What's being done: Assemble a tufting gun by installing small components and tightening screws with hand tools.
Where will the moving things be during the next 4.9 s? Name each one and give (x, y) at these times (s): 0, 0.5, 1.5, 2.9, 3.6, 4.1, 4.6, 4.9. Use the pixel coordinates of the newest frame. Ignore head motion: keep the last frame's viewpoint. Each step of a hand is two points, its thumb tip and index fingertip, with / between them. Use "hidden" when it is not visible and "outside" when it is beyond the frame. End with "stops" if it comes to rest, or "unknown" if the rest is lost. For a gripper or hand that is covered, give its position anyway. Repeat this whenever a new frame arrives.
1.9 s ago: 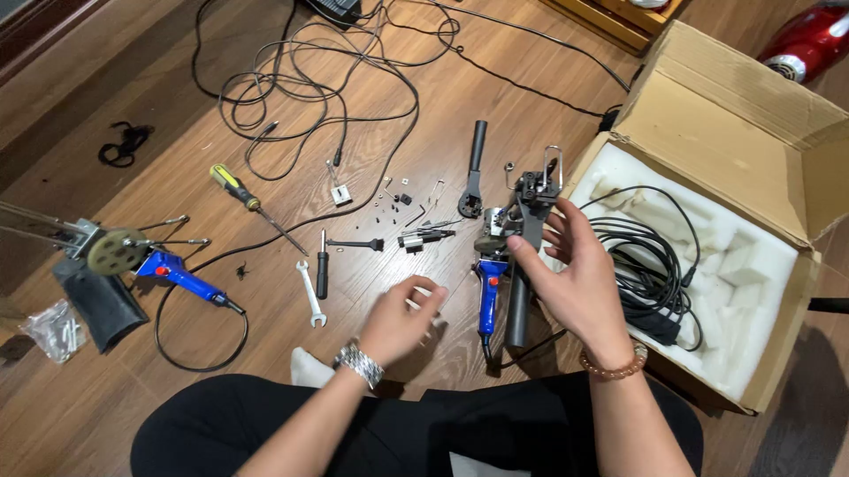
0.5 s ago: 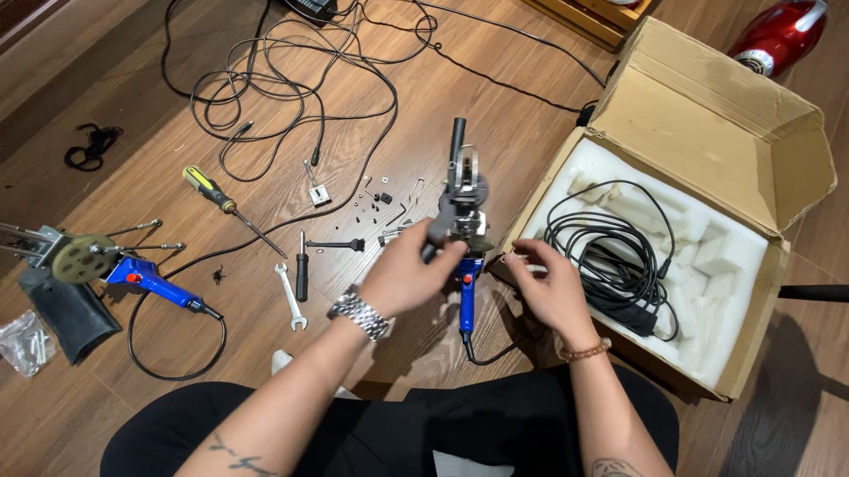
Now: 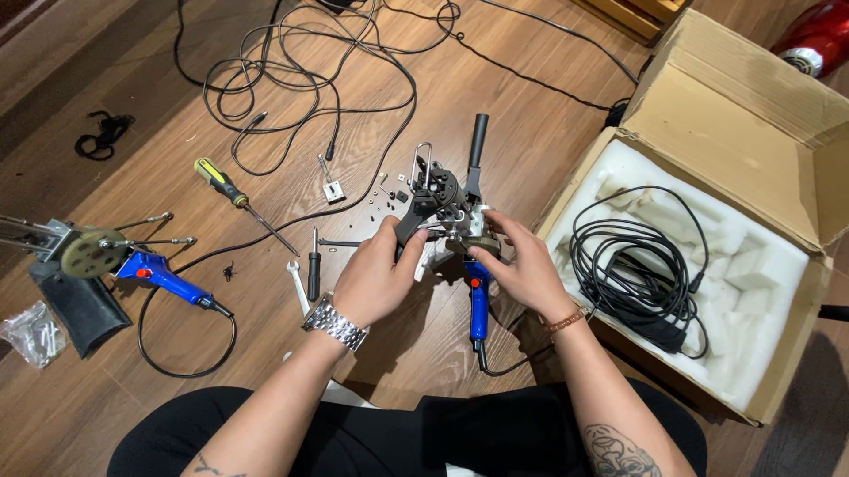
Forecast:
tufting gun with blue grip and black side handle: (455, 225) (439, 217) (439, 232) (444, 196) (429, 207) (421, 213) stops
left hand: (418, 233)/(407, 249) (388, 227)/(384, 244) (373, 260)/(368, 268) (344, 240)/(359, 250) (341, 238)/(343, 252) (344, 237)/(340, 254) (337, 237)/(336, 252) (342, 238)/(343, 249)
right hand: (469, 249)/(482, 209) (454, 242)/(467, 214) (462, 263)/(479, 230) (533, 231)/(498, 254) (512, 221)/(487, 261) (501, 229)/(485, 273) (502, 228)/(487, 275) (512, 231)/(491, 273)

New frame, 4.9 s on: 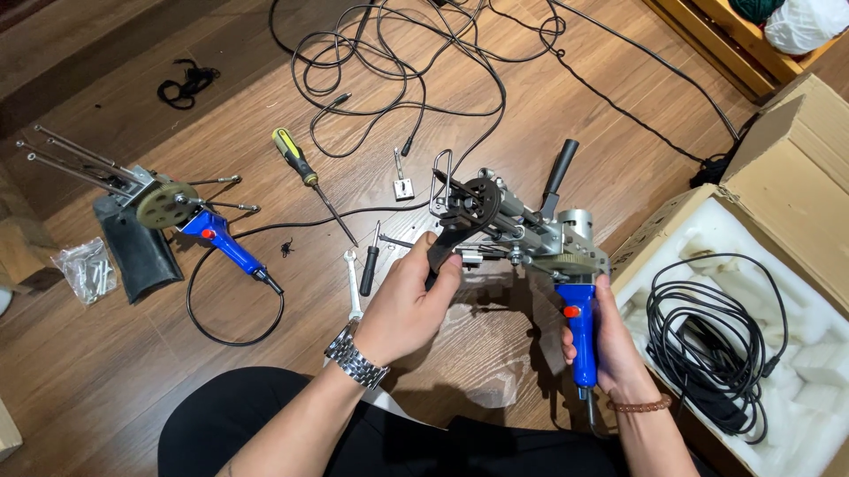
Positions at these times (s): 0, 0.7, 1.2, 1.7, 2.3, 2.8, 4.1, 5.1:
tufting gun with blue grip and black side handle: (525, 236) (566, 235) (573, 238) (563, 240) (562, 240) (562, 240) (538, 269) (594, 263)
left hand: (455, 259)/(451, 269) (443, 247)/(450, 262) (448, 250)/(455, 263) (456, 258)/(461, 276) (456, 255)/(461, 274) (456, 253)/(457, 279) (486, 307)/(472, 293) (568, 334)/(560, 298)
right hand: (604, 277)/(568, 313) (655, 298)/(626, 307) (663, 303)/(643, 311) (650, 301)/(605, 301) (652, 303)/(609, 301) (650, 304)/(610, 304) (531, 315)/(532, 320) (505, 336)/(530, 359)

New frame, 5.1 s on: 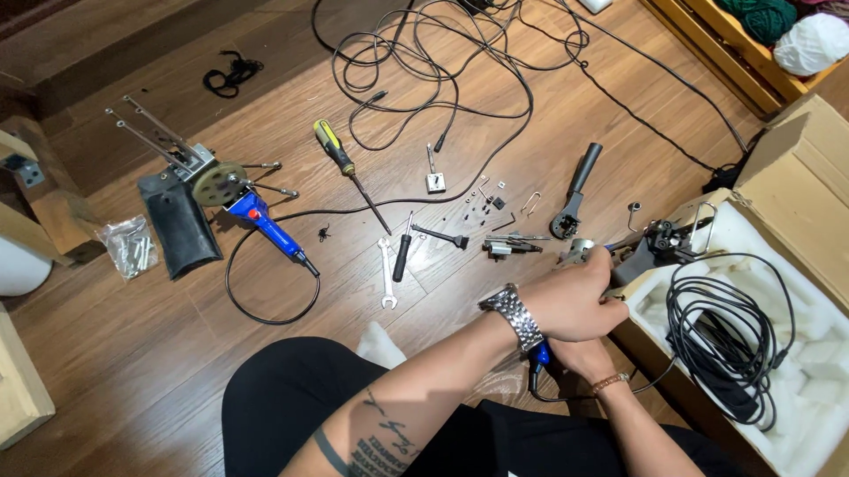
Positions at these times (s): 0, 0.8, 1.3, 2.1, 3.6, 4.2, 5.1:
tufting gun with blue grip and black side handle: (624, 254) (623, 271) stops
black and silver metal shaft assembly: (509, 245) (509, 245) (509, 245) (500, 254) (499, 269) (491, 264) (491, 264)
left hand: (616, 307)/(603, 278) (588, 346)/(576, 317) (340, 157)/(356, 193) (394, 211)/(384, 200) (493, 288)/(480, 287) (436, 259)/(432, 240) (297, 275)/(292, 268)
right hand: (533, 324)/(557, 345) (506, 342)/(522, 356) (471, 313)/(472, 325) (481, 265)/(496, 246) (580, 358)/(575, 330) (528, 350)/(525, 326) (441, 261)/(445, 242)

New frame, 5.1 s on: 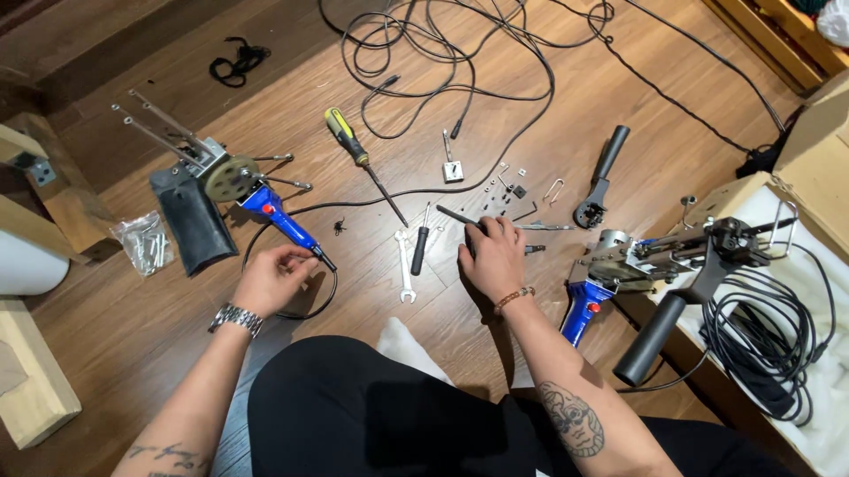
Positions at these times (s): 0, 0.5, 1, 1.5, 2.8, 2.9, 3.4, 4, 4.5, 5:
tufting gun with blue grip and black side handle: (653, 261) (653, 261) (653, 261) (653, 261) (662, 249) (659, 251) (639, 277) stops
small black hex key: (527, 213) (527, 213) (527, 213) (526, 209) hidden hidden (785, 366) (731, 335) (736, 329) (733, 348)
left hand: (317, 266)/(312, 259) (400, 238)/(395, 233) (401, 254)/(380, 250) (426, 233)/(413, 241) (720, 284)/(701, 292) (730, 274)/(717, 296) (687, 312)/(677, 351) stops
right hand: (464, 249)/(467, 229) (419, 247)/(428, 247) (436, 231)/(442, 234) (535, 205)/(536, 206) (661, 351)/(651, 337) (719, 344)/(705, 332) (788, 388)/(773, 363) (745, 350)/(725, 336) (756, 357)/(735, 343) (760, 347)/(736, 335)

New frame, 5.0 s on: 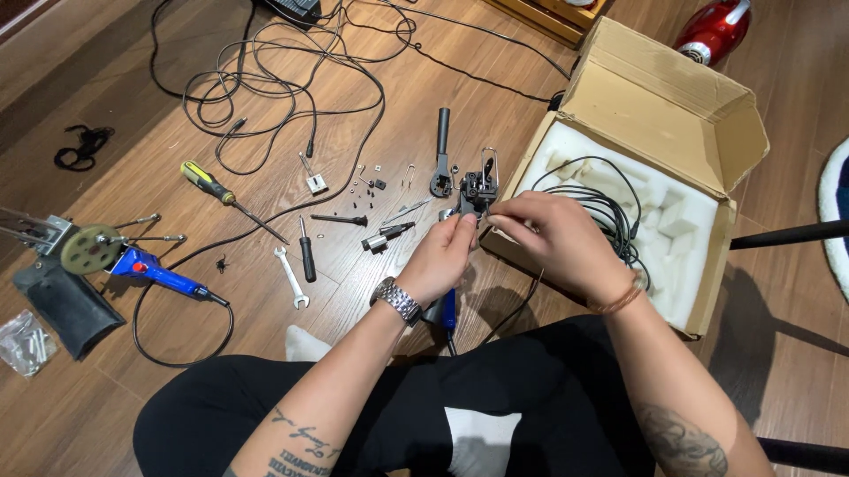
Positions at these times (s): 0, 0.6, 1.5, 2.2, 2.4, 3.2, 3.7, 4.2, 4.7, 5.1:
tufting gun with blue grip and black side handle: (467, 216) (467, 213) (474, 209) (479, 207) (477, 203) (469, 204) (494, 202) (485, 197) (496, 199) (496, 199)
small black hex key: (487, 227) (485, 231) hidden (511, 217) (518, 213) (520, 212) (518, 204) hidden hidden hidden
left hand: (468, 216)/(471, 248) (468, 217)/(469, 248) (475, 220)/(481, 249) (477, 217)/(483, 251) (476, 217)/(481, 253) (469, 213)/(477, 242) (488, 219)/(499, 243) (475, 224)/(485, 234) (476, 221)/(484, 205) (474, 213)/(482, 196)
right hand: (494, 217)/(483, 217) (489, 218)/(498, 239) (490, 211)/(508, 241) (485, 210)/(510, 237) (492, 206)/(514, 230) (489, 202)/(497, 238) (510, 203)/(523, 224) (479, 220)/(479, 207) (480, 217)/(502, 205) (482, 218)/(492, 209)

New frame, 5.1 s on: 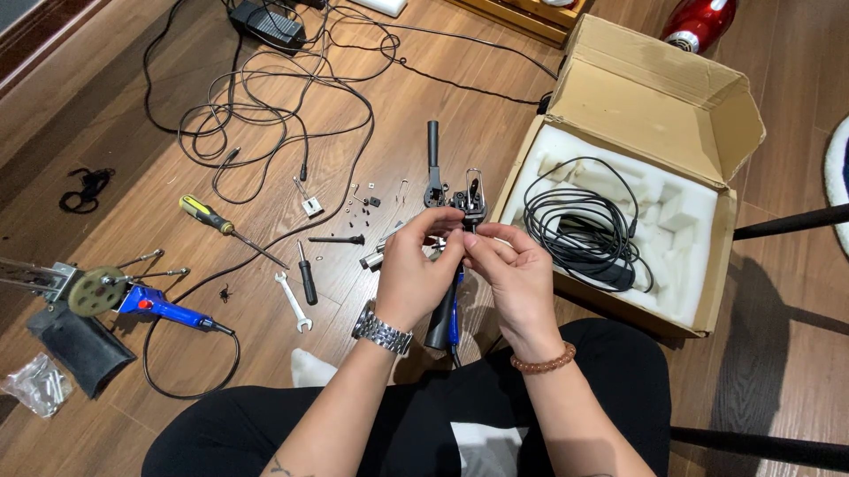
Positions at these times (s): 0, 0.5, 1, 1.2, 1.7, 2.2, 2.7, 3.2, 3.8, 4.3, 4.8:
left hand: (457, 236)/(464, 217) (462, 224)/(465, 216) (460, 223)/(466, 212) (457, 223)/(467, 212) (460, 221)/(463, 212) (463, 222)/(465, 216) (461, 224)/(465, 214) (460, 224)/(465, 214) (461, 222)/(465, 216) (468, 217)/(466, 213) (466, 216)/(463, 211)
right hand: (466, 239)/(476, 228) (482, 228)/(488, 216) (472, 223)/(474, 224) (467, 226)/(475, 223) (468, 228)/(475, 225) (468, 224)/(485, 217) (475, 222)/(484, 216) (470, 222)/(485, 218) (472, 223)/(496, 213) stops

